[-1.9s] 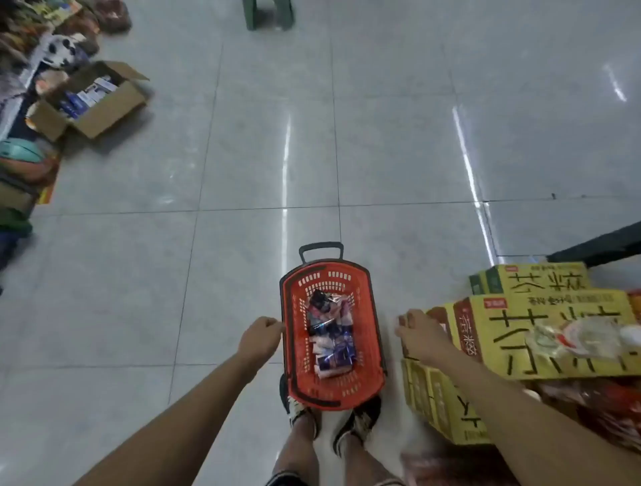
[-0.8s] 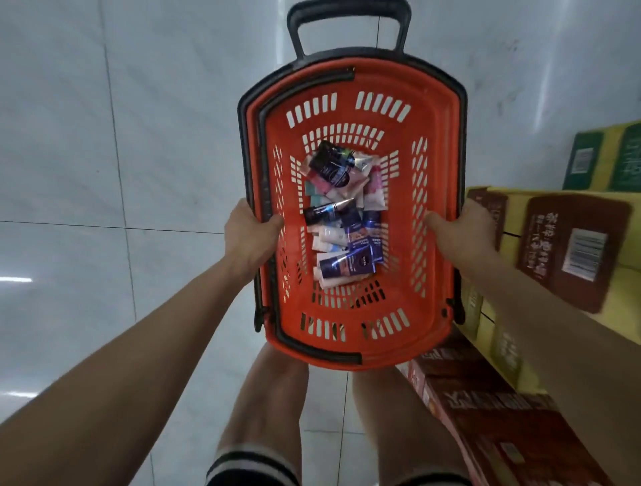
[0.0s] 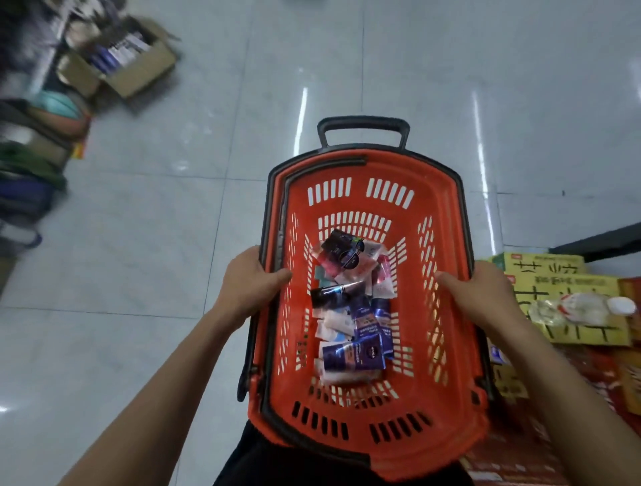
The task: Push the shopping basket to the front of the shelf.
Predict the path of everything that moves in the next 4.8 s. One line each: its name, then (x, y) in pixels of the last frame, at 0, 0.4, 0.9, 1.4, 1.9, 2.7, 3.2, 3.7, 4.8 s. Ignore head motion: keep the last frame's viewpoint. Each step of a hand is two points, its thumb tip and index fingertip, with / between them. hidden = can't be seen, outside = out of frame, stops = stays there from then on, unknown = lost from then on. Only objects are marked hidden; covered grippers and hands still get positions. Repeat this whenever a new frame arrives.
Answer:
red shopping basket: (367, 309) (357, 275) (398, 168) (444, 61) outside outside outside outside outside
left hand: (301, 267)/(282, 255) (287, 227)/(268, 214) (337, 125)/(312, 120) (379, 27)/(355, 31) outside outside outside outside outside
right hand: (434, 268)/(450, 272) (432, 243)/(456, 242) (460, 146)/(479, 151) (500, 41)/(515, 49) outside outside outside outside outside

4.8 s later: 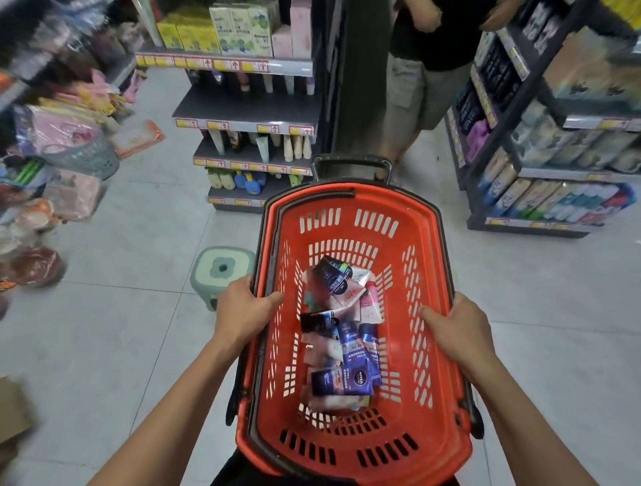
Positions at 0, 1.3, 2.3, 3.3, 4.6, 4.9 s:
red shopping basket: (354, 331) (300, 168) (257, 133) (244, 203) (250, 209) (250, 209)
left hand: (284, 288)/(270, 286) (241, 153)/(235, 157) (217, 135)/(213, 141) (232, 208)/(233, 215) (227, 189)/(225, 188) (209, 159)/(208, 168)
right hand: (419, 301)/(434, 300) (319, 125)/(331, 126) (248, 99)/(255, 95) (247, 180)/(253, 177) (246, 176)/(248, 177) (232, 153)/(238, 152)

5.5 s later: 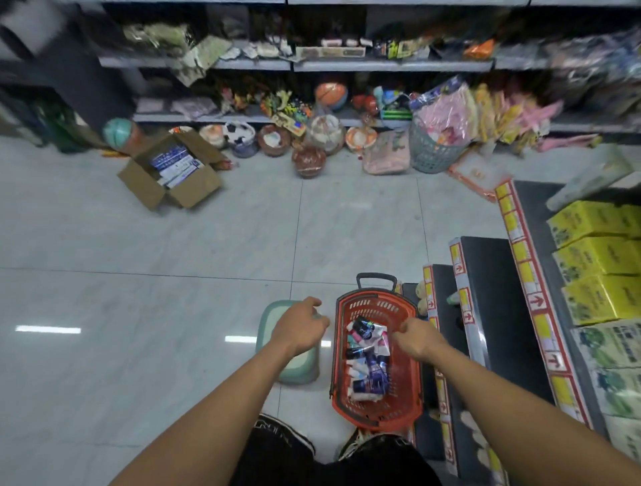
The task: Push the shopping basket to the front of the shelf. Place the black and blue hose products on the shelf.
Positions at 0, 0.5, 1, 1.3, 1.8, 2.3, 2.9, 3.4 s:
left hand: (325, 318)/(319, 302) (281, 280)/(288, 267) (319, 292)/(326, 284) (355, 323)/(355, 318) (388, 323)/(388, 325) (407, 278)/(401, 278) (386, 316)/(377, 317) (380, 330)/(374, 331)
right hand: (394, 334)/(403, 348) (347, 335)/(352, 345) (349, 358)/(354, 369) (380, 396)/(378, 402) (390, 408)/(380, 418) (378, 354)/(363, 359) (373, 376)/(367, 383) (370, 376)/(367, 381)

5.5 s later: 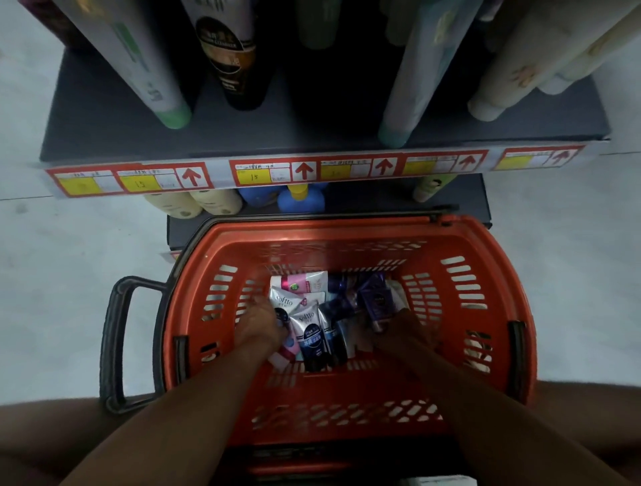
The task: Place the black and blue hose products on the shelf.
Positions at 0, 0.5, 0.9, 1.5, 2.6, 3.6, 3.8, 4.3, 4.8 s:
black and silver Softto tube: (282, 307) (278, 299) (274, 282) hidden hidden hidden hidden hidden hidden
blue Nivea Men tube: (377, 301) (373, 306) (363, 281) (391, 105) hidden hidden hidden hidden hidden
left hand: (288, 333)/(258, 301) (300, 308)/(267, 301) (302, 309)/(256, 273) unknown
right hand: (358, 335)/(386, 320) (365, 347)/(373, 333) (343, 323)/(374, 295) (265, 280)/(418, 141) unknown

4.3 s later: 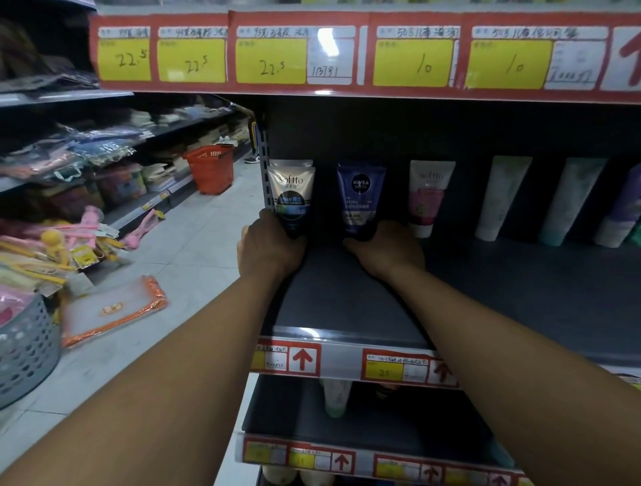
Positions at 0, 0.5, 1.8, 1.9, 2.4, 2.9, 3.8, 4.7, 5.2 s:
left hand: (307, 231)/(275, 224) (308, 246)/(268, 227) outside/(464, 472) outside outside outside outside outside outside
right hand: (342, 239)/(363, 239) (365, 261)/(376, 238) outside/(528, 475) outside outside outside outside outside outside

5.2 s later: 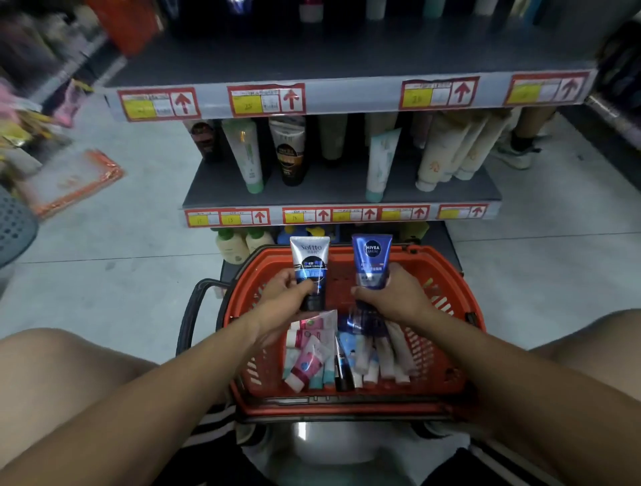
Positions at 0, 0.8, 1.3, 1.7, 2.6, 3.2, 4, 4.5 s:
black and silver Softto tube: (311, 271) (297, 220) (282, 196) (232, 156) outside outside outside outside
blue Nivea Men tube: (372, 268) (361, 220) (363, 204) (358, 173) outside (271, 9) outside outside
left hand: (316, 290)/(312, 282) (319, 255)/(305, 234) (306, 235)/(284, 212) (273, 200)/(243, 173) (183, 30)/(140, 4) (212, 43)/(167, 24) (190, 24)/(155, 18) (186, 21)/(158, 18)
right hand: (353, 290)/(371, 279) (337, 245)/(359, 225) (338, 235)/(359, 212) (327, 213)/(351, 184) (222, 26)/outside (241, 52)/(275, 47) (222, 33)/(248, 20) (226, 27)/(240, 27)

